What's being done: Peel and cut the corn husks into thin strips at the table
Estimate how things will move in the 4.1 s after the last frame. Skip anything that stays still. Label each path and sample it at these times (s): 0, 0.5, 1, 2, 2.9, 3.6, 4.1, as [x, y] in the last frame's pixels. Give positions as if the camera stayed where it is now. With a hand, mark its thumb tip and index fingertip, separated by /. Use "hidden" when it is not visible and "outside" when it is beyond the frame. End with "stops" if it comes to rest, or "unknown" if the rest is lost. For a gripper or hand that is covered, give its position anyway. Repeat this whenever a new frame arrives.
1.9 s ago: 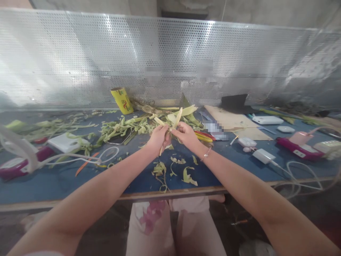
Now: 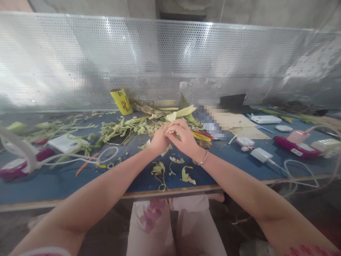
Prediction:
right hand: [167, 134]/[167, 133] [174, 129]/[169, 132] [169, 137]/[162, 132] [174, 125]/[176, 129] [178, 123]/[178, 122] [170, 130]/[169, 130] [172, 128]/[174, 125]

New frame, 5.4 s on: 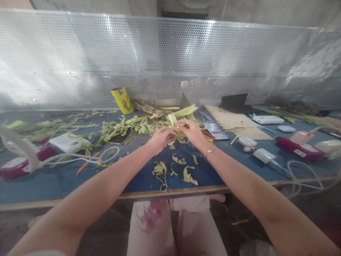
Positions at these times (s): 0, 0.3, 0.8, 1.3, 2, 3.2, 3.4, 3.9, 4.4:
right hand: [178, 126]/[175, 124] [176, 127]/[178, 118] [176, 124]/[173, 124] [177, 132]/[176, 133] [179, 132]/[178, 126] [178, 126]/[179, 124] [178, 126]/[179, 124] [178, 125]/[179, 120] [179, 124]/[180, 130]

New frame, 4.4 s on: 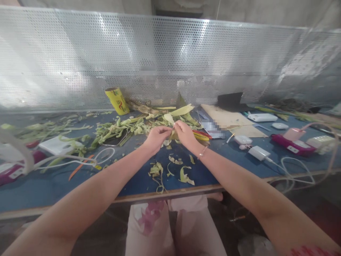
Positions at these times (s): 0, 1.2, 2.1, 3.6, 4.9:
left hand: [174, 132]/[173, 131] [170, 126]/[166, 133] [164, 123]/[163, 129] [172, 126]/[169, 130] [169, 126]/[168, 130]

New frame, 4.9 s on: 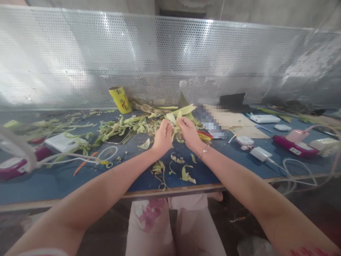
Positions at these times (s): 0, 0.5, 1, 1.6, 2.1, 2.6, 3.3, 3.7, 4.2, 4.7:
knotted pale green corn husk strips: [176, 127] [172, 129] [172, 127] [169, 127] [175, 127] [172, 129] [171, 128] [171, 128] [172, 126] [169, 125]
left hand: [171, 125]/[170, 129] [168, 122]/[166, 127] [161, 118]/[162, 126] [163, 120]/[163, 127] [171, 121]/[168, 127] [170, 123]/[166, 127] [170, 121]/[167, 129] [168, 119]/[167, 128] [166, 119]/[166, 127] [164, 116]/[161, 125]
right hand: [177, 119]/[180, 126] [175, 123]/[177, 128] [179, 118]/[180, 125] [174, 123]/[177, 129] [179, 119]/[180, 127] [176, 124]/[178, 128] [173, 122]/[177, 130] [174, 120]/[173, 125] stops

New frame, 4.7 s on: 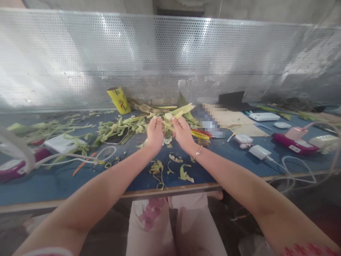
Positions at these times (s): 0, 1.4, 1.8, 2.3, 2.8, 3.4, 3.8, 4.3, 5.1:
knotted pale green corn husk strips: [167, 124] [173, 127] [170, 122] [167, 125] [168, 125] [167, 127] [167, 131] [166, 131] [172, 118]
left hand: [162, 116]/[160, 125] [171, 128]/[172, 128] [173, 129]/[171, 124] [166, 120]/[167, 129] [168, 124]/[168, 128] [167, 123]/[167, 128] [168, 125]/[167, 133] [163, 126]/[164, 131] [164, 128]/[167, 121]
right hand: [172, 117]/[170, 123] [173, 124]/[174, 128] [178, 121]/[180, 122] [171, 131]/[170, 133] [170, 131]/[171, 134] [171, 131]/[174, 133] [171, 134]/[172, 132] [170, 134]/[171, 138] [176, 121]/[177, 128]

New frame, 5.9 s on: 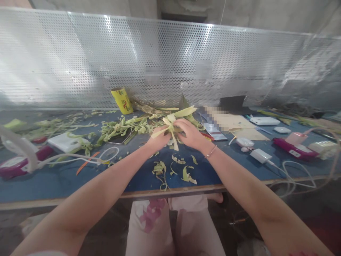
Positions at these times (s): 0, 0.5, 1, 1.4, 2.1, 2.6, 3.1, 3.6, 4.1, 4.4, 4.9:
knotted pale green corn husk strips: [171, 128] [170, 129] [169, 131] [170, 131] [168, 131] [172, 130] [169, 132] [170, 132] [170, 133] stops
left hand: [170, 133]/[172, 134] [170, 135]/[171, 135] [174, 134]/[170, 138] [173, 135]/[168, 139] [175, 139]/[166, 140] [176, 135]/[177, 135] [176, 137]/[176, 136] [177, 138]/[173, 137] [174, 138]/[173, 139] [171, 138]/[171, 138] [176, 141]/[173, 140]
right hand: [178, 132]/[172, 126] [174, 134]/[171, 134] [173, 133]/[174, 136] [173, 133]/[173, 135] [176, 136]/[170, 131] [177, 131]/[176, 134] [173, 133]/[174, 137] [174, 133]/[172, 135] [174, 135]/[173, 138] [173, 135]/[173, 138] [172, 136]/[174, 141]

